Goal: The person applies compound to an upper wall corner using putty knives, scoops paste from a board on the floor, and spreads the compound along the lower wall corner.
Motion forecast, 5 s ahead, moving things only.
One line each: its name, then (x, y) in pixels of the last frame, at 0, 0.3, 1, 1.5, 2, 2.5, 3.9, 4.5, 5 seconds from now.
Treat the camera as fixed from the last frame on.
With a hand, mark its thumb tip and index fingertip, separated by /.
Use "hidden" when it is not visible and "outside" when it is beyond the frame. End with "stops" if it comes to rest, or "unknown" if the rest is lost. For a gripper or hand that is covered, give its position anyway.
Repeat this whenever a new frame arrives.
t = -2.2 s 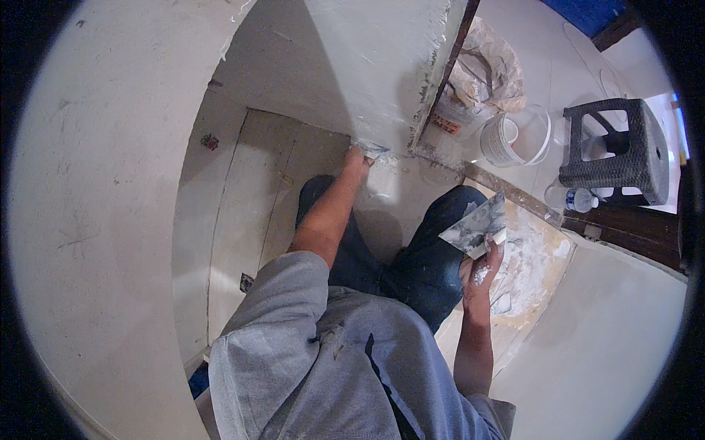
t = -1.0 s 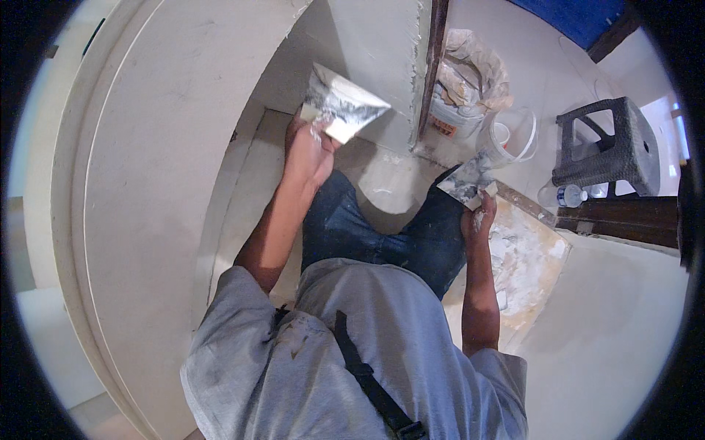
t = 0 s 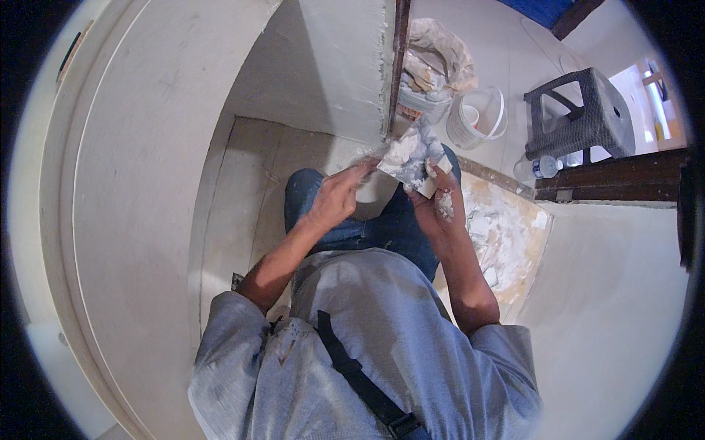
small metal putty knife: (374, 161) (352, 153) (340, 153) (361, 155) (357, 154) (361, 148) (359, 154) (360, 140) (354, 86)
wide metal putty knife: (414, 159) (440, 142) (431, 151) (450, 162) (447, 164) (448, 157) (445, 161) (446, 157) (446, 147)
left hand: (353, 180)/(367, 160) (337, 161)/(339, 145) (326, 162)/(322, 146) (357, 161)/(353, 153) (352, 157)/(348, 152) (353, 147)/(353, 142) (356, 154)/(352, 147) (353, 136)/(358, 126) (338, 87)/(345, 82)
right hand: (435, 163)/(427, 155) (458, 146)/(454, 137) (430, 168)/(431, 163) (460, 171)/(458, 166) (461, 171)/(456, 166) (460, 164)/(459, 158) (460, 167)/(456, 161) (458, 162)/(454, 156) (459, 153)/(454, 146)

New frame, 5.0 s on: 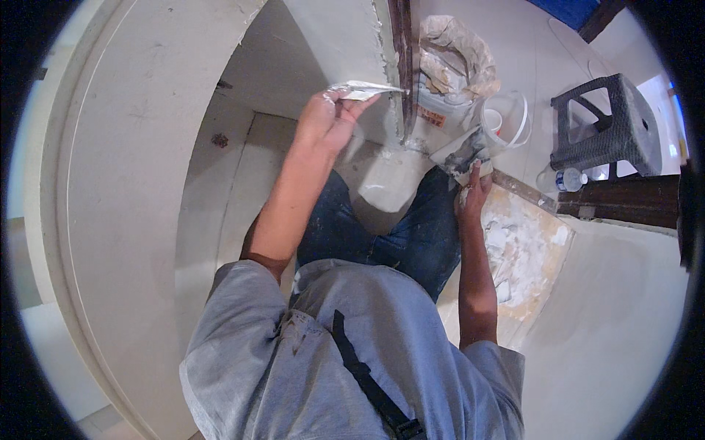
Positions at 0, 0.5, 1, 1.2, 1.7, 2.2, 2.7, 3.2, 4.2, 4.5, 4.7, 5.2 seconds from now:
small metal putty knife: (362, 90) (356, 155) (365, 151) (361, 146) (338, 103) (317, 129) (369, 153) (373, 136) (343, 148) (356, 164) (357, 177) (358, 167)
wide metal putty knife: (465, 156) (464, 165) (458, 174) (457, 170) (469, 156) (465, 154) (458, 169) (461, 162) (415, 175) (405, 166) (405, 167) (424, 153)
left hand: (345, 92)/(354, 85) (349, 156)/(353, 149) (359, 147)/(363, 140) (352, 141)/(358, 136) (320, 101)/(328, 95) (306, 136)/(309, 123) (363, 153)/(367, 148) (363, 129)/(370, 123) (337, 169)/(324, 149) (345, 186)/(340, 167) (349, 190)/(355, 170) (336, 180)/(340, 162)
right hand: (478, 163)/(473, 156) (475, 171)/(475, 162) (471, 181)/(469, 175) (472, 178)/(469, 169) (478, 163)/(473, 154) (478, 163)/(476, 158) (473, 175)/(469, 166) (473, 169)/(471, 162) (419, 187)/(427, 172) (426, 169)/(421, 162) (425, 171)/(419, 163) (445, 157)/(435, 145)

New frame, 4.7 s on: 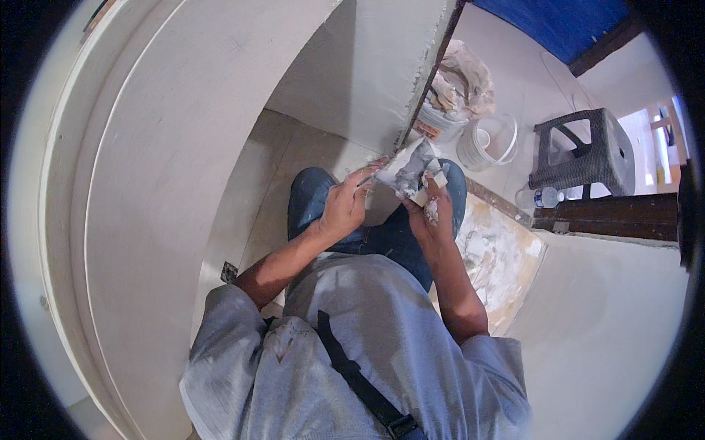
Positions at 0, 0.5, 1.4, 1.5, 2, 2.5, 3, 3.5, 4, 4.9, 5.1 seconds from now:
small metal putty knife: (372, 174) (364, 167) (366, 184) (363, 177) (359, 175) (322, 160) (313, 144) (322, 141) (309, 118) (322, 145) (310, 140)
wide metal putty knife: (412, 170) (435, 159) (398, 170) (406, 162) (390, 193) (440, 166) (458, 193) (453, 197) (454, 181) (458, 189) (451, 186)
left hand: (363, 186)/(373, 167) (341, 177)/(348, 161) (367, 178)/(381, 176) (355, 176)/(366, 172) (350, 174)/(356, 165) (309, 162)/(314, 155) (319, 154)/(313, 144) (328, 151)/(319, 137) (316, 122)/(307, 114) (325, 151)/(317, 141) (320, 145)/(313, 138)
right hand: (431, 175)/(424, 168) (455, 163)/(444, 153) (416, 169)/(407, 160) (422, 167)/(414, 156) (402, 202)/(395, 186) (451, 179)/(451, 172) (468, 201)/(466, 195) (452, 207)/(461, 200) (468, 189)/(464, 182) stops

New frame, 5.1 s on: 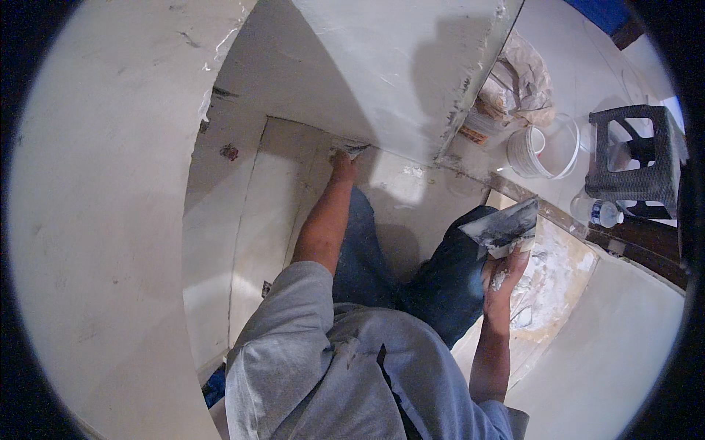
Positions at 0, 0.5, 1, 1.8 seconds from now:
small metal putty knife: (349, 151) (360, 137) (290, 112) (369, 203)
wide metal putty knife: (504, 229) (513, 225) (532, 218) (508, 290)
left hand: (360, 156)/(352, 147) (360, 144)/(352, 130) (277, 119)/(280, 105) (356, 206)/(363, 198)
right hand: (519, 241)/(518, 228) (525, 239)/(525, 223) (522, 231)/(532, 221) (500, 301)/(505, 291)

